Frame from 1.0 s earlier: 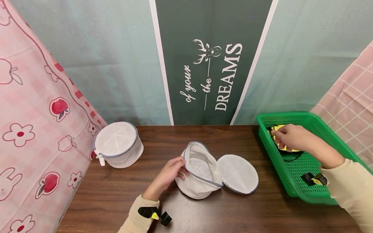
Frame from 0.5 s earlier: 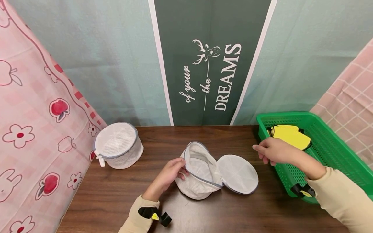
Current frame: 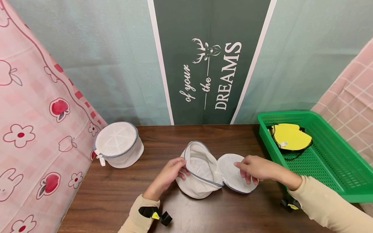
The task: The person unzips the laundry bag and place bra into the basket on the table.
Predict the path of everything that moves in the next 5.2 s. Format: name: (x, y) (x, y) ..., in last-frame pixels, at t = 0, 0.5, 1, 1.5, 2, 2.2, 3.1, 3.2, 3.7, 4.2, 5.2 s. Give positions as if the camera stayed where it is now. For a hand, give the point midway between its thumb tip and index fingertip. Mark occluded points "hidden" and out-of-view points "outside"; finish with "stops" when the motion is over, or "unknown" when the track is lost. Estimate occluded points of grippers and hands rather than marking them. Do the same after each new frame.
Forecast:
white mesh laundry bag with grey trim: (204, 172) (204, 171) (204, 172) (203, 172) (204, 171) (204, 168) (202, 155) (202, 154) (203, 146) (203, 141) (202, 140)
left hand: (191, 167) (191, 168) (190, 171) (191, 175) (191, 173) (191, 169) (190, 155) (190, 154) (191, 146) (192, 140) (191, 138)
right hand: (244, 174) (232, 186) (225, 189) (225, 195) (224, 190) (224, 186) (221, 169) (222, 167) (221, 155) (221, 150) (220, 149)

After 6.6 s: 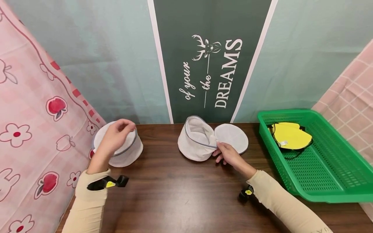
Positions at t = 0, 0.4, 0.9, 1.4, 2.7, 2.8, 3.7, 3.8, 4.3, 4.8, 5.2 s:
white mesh laundry bag with grey trim: (119, 145) (119, 145) (119, 145) (119, 144) (129, 145) (130, 146) (146, 155) (148, 157) (159, 165) (170, 172) (182, 177)
left hand: (136, 125) (99, 125) (91, 141) (98, 145) (108, 146) (110, 147) (128, 154) (130, 156) (142, 163) (153, 169) (165, 175)

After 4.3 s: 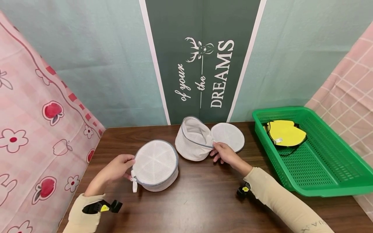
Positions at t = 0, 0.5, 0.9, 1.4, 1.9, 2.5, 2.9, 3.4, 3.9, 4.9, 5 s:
white mesh laundry bag with grey trim: (156, 165) (167, 172) (179, 176) (189, 177) (196, 176) (197, 176) (197, 177) (198, 176) stops
left hand: (139, 164) (151, 170) (163, 175) (172, 177) (179, 177) (179, 183) (178, 190) (179, 192) (181, 192) (182, 196) (183, 196)
right hand: (217, 148) (216, 147) (216, 148) (217, 149) (223, 146) (227, 149) (218, 166) (199, 195) (187, 210) (190, 201) (190, 201)

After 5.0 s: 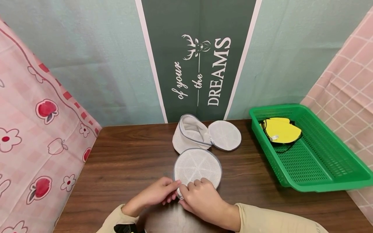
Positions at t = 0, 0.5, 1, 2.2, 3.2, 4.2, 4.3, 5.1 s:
right hand: (188, 199) (187, 197) (187, 200) (193, 201) (196, 208) (210, 205) (211, 205) (222, 202)

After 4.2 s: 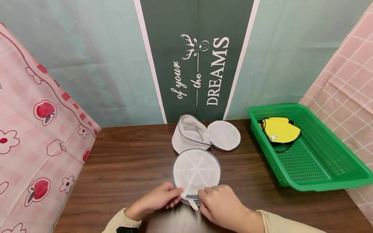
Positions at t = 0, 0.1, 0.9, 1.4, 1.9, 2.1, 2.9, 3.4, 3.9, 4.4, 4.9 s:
left hand: (184, 200) (183, 200) (182, 200) (181, 200) (181, 199) (181, 200) (182, 197) (182, 191) (180, 181) (179, 175) (177, 170)
right hand: (209, 205) (210, 205) (222, 202) (231, 193) (235, 184) (236, 182) (238, 183) (238, 189) (235, 196) (230, 201) (224, 204)

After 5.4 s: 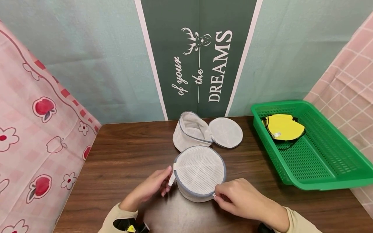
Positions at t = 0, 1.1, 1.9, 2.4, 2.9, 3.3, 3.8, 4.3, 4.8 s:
left hand: (174, 179) (199, 197) (201, 197) (200, 198) stops
right hand: (222, 203) (219, 202) (218, 203) (219, 202) (223, 200) (230, 198) (234, 194) (238, 190) (242, 183)

